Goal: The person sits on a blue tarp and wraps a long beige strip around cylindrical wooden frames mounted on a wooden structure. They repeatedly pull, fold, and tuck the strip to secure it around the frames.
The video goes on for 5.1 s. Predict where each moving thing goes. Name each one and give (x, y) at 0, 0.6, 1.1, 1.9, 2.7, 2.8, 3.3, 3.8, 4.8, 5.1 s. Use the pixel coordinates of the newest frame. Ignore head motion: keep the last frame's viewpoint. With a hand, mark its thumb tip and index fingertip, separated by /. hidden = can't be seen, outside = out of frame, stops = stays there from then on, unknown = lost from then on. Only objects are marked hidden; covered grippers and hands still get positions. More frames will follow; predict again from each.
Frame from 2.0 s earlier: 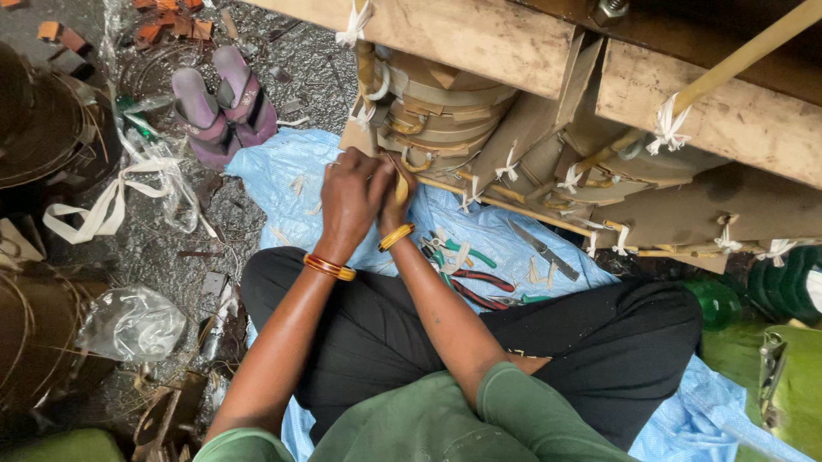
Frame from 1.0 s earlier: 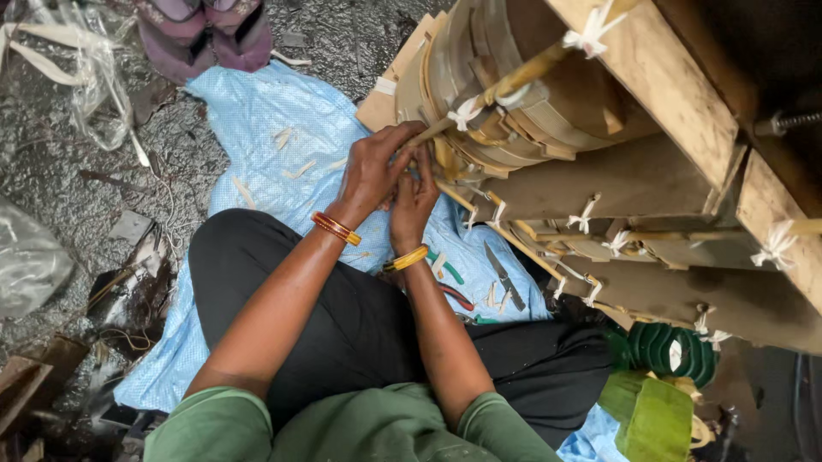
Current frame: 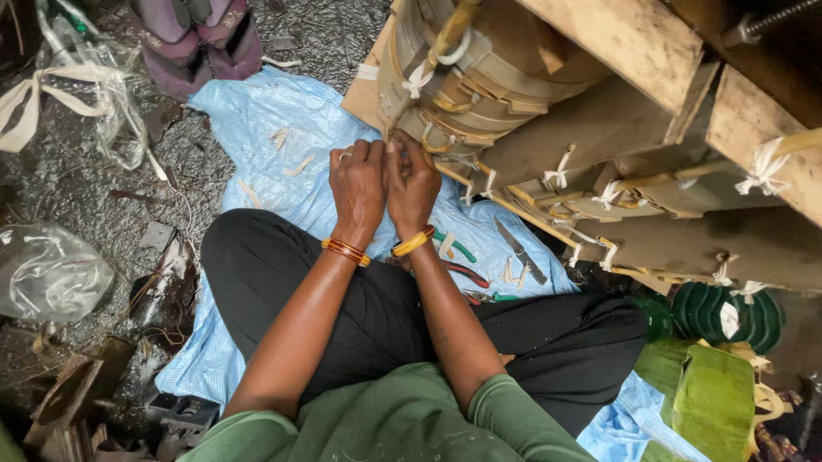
left hand: (384, 154)/(382, 155) (380, 166)/(380, 155) (396, 137)/(395, 122) (398, 136)/(402, 118) (332, 120)/(326, 113) (334, 113)/(323, 115) (350, 117)/(343, 124) (361, 132)/(367, 123) (386, 156)/(403, 130) (387, 143)/(394, 115)
right hand: (391, 147)/(397, 136) (399, 145)/(403, 146) (412, 156)/(409, 151) (395, 167)/(397, 131) (448, 279)/(476, 242) (573, 316)/(588, 302) (612, 343)/(626, 307) (649, 341)/(664, 315) (410, 142)/(420, 135) (416, 147)/(417, 146)

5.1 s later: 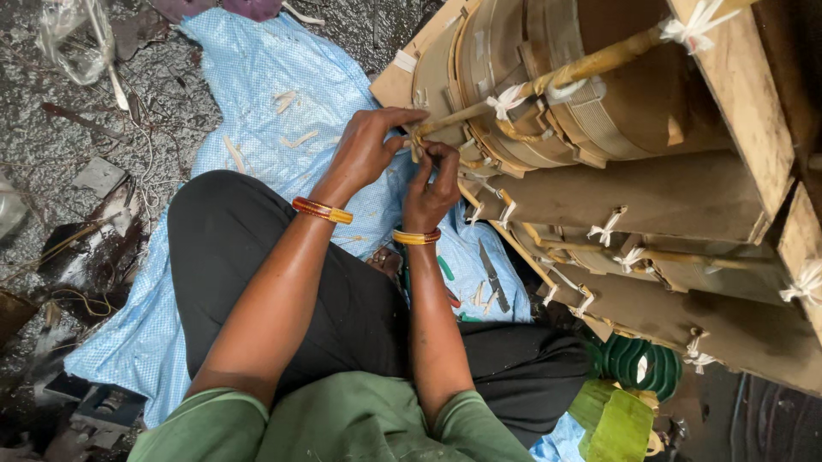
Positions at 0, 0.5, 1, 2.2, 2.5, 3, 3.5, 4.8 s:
left hand: (402, 141)/(417, 114) (408, 138)/(413, 122) (408, 140)/(413, 123) (396, 133)/(401, 125) (403, 171)/(395, 122) (333, 189)/(333, 168) (343, 183)/(348, 168) (403, 197)/(408, 186)
right hand: (430, 153)/(432, 152) (420, 154)/(423, 138) (429, 173)/(434, 166) (394, 174)/(393, 167) (424, 248)/(415, 228) (366, 186)/(359, 161) (390, 204)/(380, 160) unknown

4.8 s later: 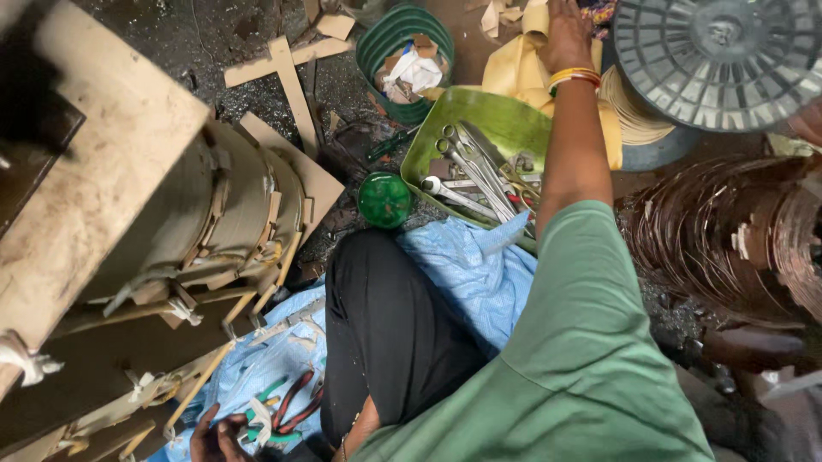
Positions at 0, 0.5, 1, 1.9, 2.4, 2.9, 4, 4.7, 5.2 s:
long beige paper strip: hidden hidden hidden (522, 55) outside outside (356, 334) (363, 308) (365, 305)
curled beige paper strip: hidden hidden hidden hidden hidden hidden outside (250, 412) (250, 412)
tangled pile of beige paper strips: (516, 74) hidden hidden (549, 101) (519, 79) (524, 112) stops
left hand: (219, 422)/(212, 411) (291, 370)/(296, 354) (366, 294)/(382, 272) (524, 54)/(507, 64) (463, 129)/(473, 96) (495, 160)/(432, 73) (337, 390)/(304, 352) (309, 373)/(313, 370) (351, 358)/(303, 322)

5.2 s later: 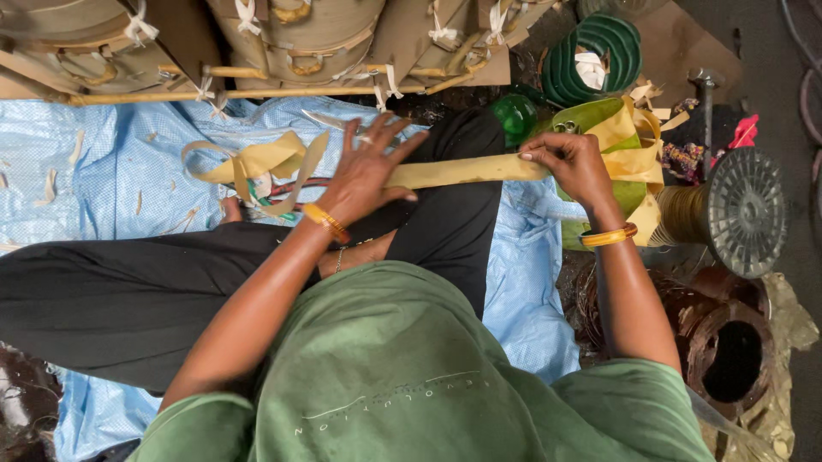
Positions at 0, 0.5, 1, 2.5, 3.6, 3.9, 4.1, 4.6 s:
long beige paper strip: (456, 171) (446, 164) (444, 178) (449, 191) (324, 182) (350, 197) (344, 196) (297, 187)
left hand: (402, 198)/(409, 136) (355, 159)/(360, 153) (342, 169)/(354, 167) (361, 179)/(366, 175) (235, 210)/(239, 191) (265, 252)/(285, 236) (267, 255)/(290, 232) (271, 150)/(277, 137)
right hand: (527, 154)/(526, 150) (543, 164)/(547, 159) (542, 197)/(542, 182) (535, 199)/(536, 195) (537, 140)/(543, 123) (510, 149)/(513, 104) (520, 146)/(516, 107) (531, 114)/(533, 64)

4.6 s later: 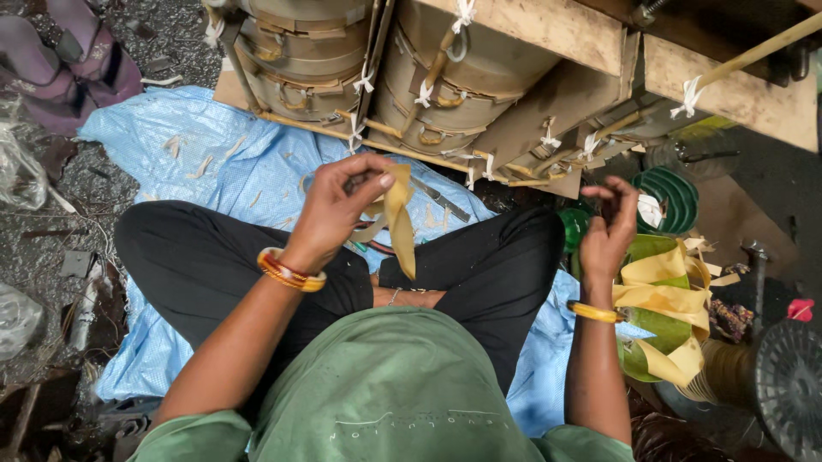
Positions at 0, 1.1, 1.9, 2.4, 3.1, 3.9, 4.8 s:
long beige paper strip: (399, 218) (415, 219) (467, 192) (484, 184) (492, 106) (434, 125) (294, 55)
left hand: (394, 185)/(399, 178) (431, 178)/(441, 157) (417, 100)/(421, 50) (436, 74)/(439, 54) (439, 95)/(436, 87) (443, 95)/(437, 79) (432, 84)/(428, 72)
right hand: (594, 225)/(605, 187) (485, 201)/(467, 182) (472, 103)/(468, 101) (451, 92)/(449, 92) (501, 132)/(521, 113) (436, 147)/(452, 142) (480, 92)/(467, 70)

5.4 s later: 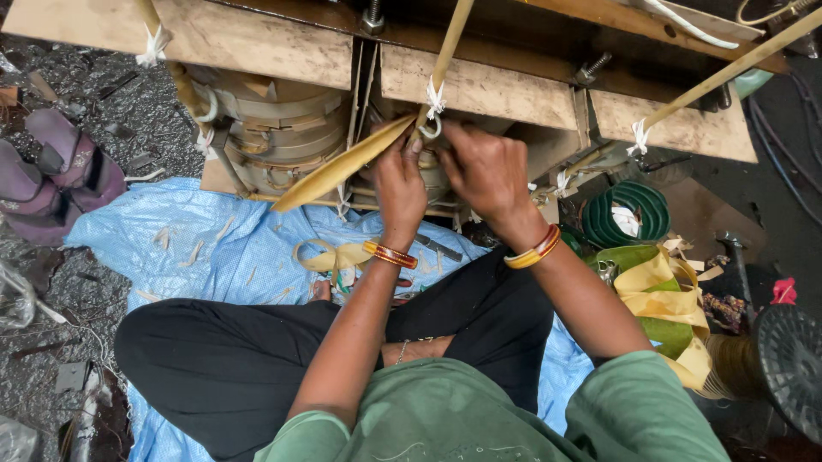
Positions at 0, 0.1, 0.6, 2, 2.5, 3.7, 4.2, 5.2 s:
long beige paper strip: (344, 164) (344, 129) (449, 147) (366, 179) (368, 141) (428, 164) (340, 168) (339, 146)
right hand: (442, 154)/(448, 129) (439, 151)/(452, 136) (468, 167)/(478, 150) (433, 145)/(440, 128) (440, 150)/(456, 133) (422, 202)/(444, 203) (440, 152)/(440, 134) (432, 135)/(439, 123)

